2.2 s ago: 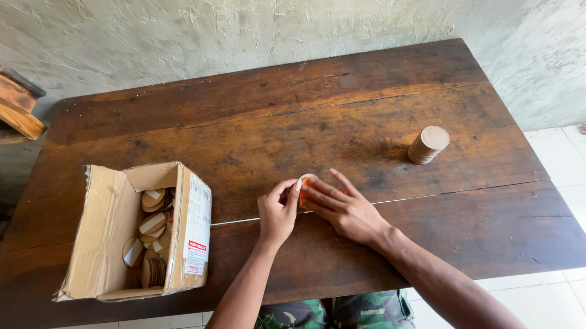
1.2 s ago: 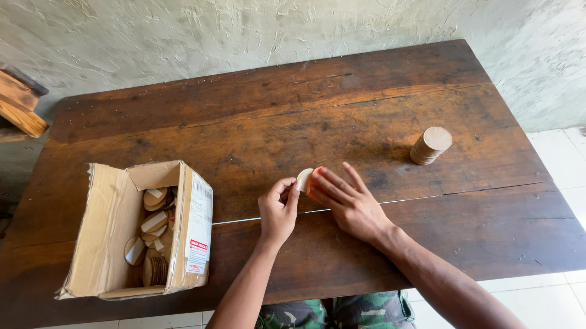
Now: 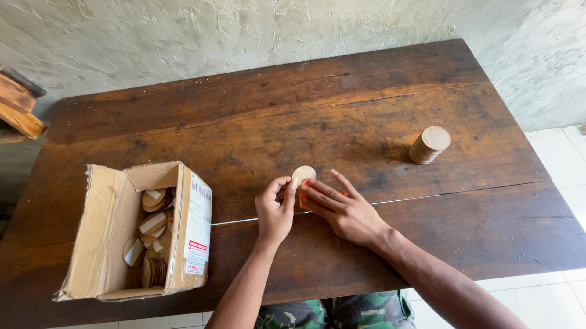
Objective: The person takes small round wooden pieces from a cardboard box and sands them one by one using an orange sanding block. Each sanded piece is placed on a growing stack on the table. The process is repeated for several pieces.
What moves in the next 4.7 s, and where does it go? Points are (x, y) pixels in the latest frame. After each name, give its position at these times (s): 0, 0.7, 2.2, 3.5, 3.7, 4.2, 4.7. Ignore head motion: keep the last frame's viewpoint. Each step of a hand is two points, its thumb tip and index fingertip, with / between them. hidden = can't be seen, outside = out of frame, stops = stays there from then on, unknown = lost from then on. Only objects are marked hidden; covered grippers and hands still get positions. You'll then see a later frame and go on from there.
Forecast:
orange sandpaper: (309, 196) (308, 196) (316, 183) (310, 189) (314, 184) (314, 184) (312, 190)
right hand: (317, 208)/(302, 200) (317, 207)/(302, 197) (323, 198)/(310, 189) (321, 204)/(306, 195) (323, 201)/(310, 191) (322, 200)/(308, 190) (322, 204)/(307, 195)

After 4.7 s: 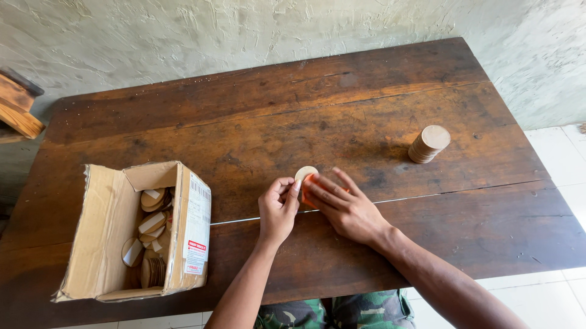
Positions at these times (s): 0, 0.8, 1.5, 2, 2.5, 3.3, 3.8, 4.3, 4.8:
round wooden disc: (306, 176) (304, 181) (304, 182) (301, 177) (321, 194) (427, 141) (434, 138) stops
orange sandpaper: (311, 190) (314, 187) (320, 182) (324, 190) (329, 193) stops
left hand: (297, 185)/(300, 186) (297, 183)/(302, 178) (294, 182)/(298, 179) (288, 179)/(291, 175) (311, 191)/(316, 188) (292, 181)/(294, 178) stops
right hand: (321, 204)/(306, 195) (321, 201)/(309, 191) (327, 195)/(314, 183) (311, 215)/(321, 182) (319, 204)/(321, 176) (411, 150)/(443, 132) (423, 144)/(446, 129) (419, 143)/(446, 126) (419, 142)/(441, 133)

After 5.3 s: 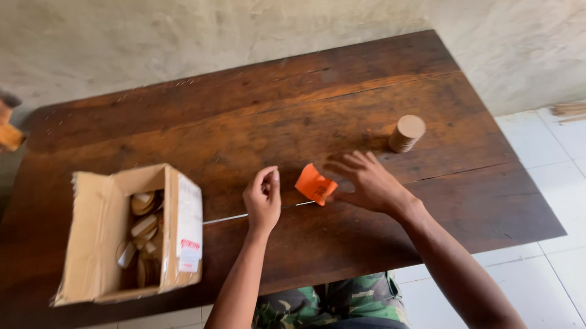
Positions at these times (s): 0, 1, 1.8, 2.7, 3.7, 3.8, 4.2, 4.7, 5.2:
orange sandpaper: (315, 186) (301, 178) (307, 174) (305, 174) (321, 157) (324, 154) (328, 150) (308, 163) (308, 163)
round wooden disc: hidden hidden hidden (124, 210) (304, 166) (301, 164) (294, 163) stops
left hand: (274, 175)/(275, 170) (268, 247)/(271, 227) (139, 240)/(153, 246) (113, 217)/(117, 185) (299, 162)/(294, 162) (297, 160)/(293, 161) (291, 164)/(290, 162) stops
right hand: (329, 200)/(323, 167) (313, 179)/(300, 174) (322, 178)/(309, 174) (320, 178)/(305, 173) (322, 166)/(318, 156) (327, 164)/(321, 151) (329, 160)/(323, 146) (313, 172)/(301, 165) (319, 171)/(299, 161)

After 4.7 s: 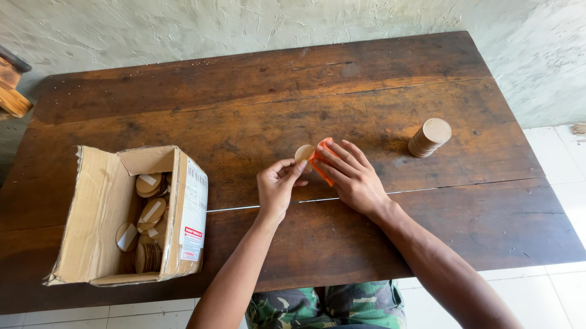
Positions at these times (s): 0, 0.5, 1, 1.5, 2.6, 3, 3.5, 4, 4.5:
orange sandpaper: (323, 161) (323, 160) (313, 174) (313, 175) (320, 164) (323, 162) (316, 171) (312, 179) (320, 166)
right hand: (327, 170)/(315, 162) (333, 170)/(313, 158) (322, 183)/(304, 176) (320, 184)/(305, 176) (332, 175)/(312, 164) (331, 173)/(313, 159) (322, 183)/(307, 171) (318, 187)/(300, 179) (330, 177)/(312, 164)

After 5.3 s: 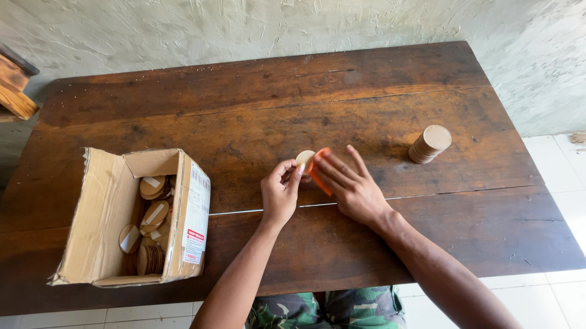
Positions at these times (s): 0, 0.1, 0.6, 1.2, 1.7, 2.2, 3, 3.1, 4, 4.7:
orange sandpaper: (321, 171) (315, 184) (321, 172) (313, 184) (323, 171) (312, 182) (325, 166) stops
right hand: (328, 183)/(313, 169) (322, 193)/(304, 184) (326, 184)/(311, 170) (329, 189)/(305, 182) (333, 181)/(315, 170) (315, 195)/(308, 189) (324, 182)/(315, 171) stops

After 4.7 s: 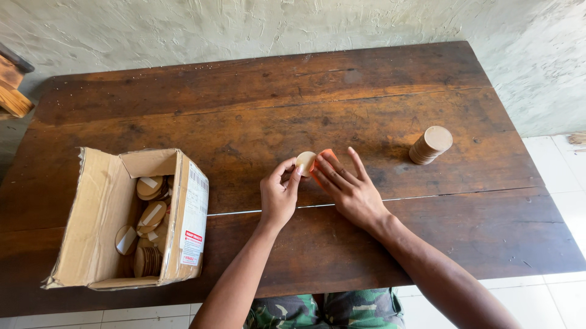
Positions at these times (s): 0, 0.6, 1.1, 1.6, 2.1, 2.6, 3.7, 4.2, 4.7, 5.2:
orange sandpaper: (324, 166) (321, 169) (310, 181) (315, 173) (317, 172) (307, 185) (309, 184) (312, 175) (319, 169) (306, 187)
right hand: (325, 182)/(313, 170) (323, 185)/(311, 174) (313, 196)/(304, 188) (320, 188)/(309, 179) (320, 188)/(309, 179) (314, 199)/(302, 193) (313, 197)/(302, 191) (320, 189)/(305, 182) (324, 185)/(311, 174) (313, 200)/(300, 194)

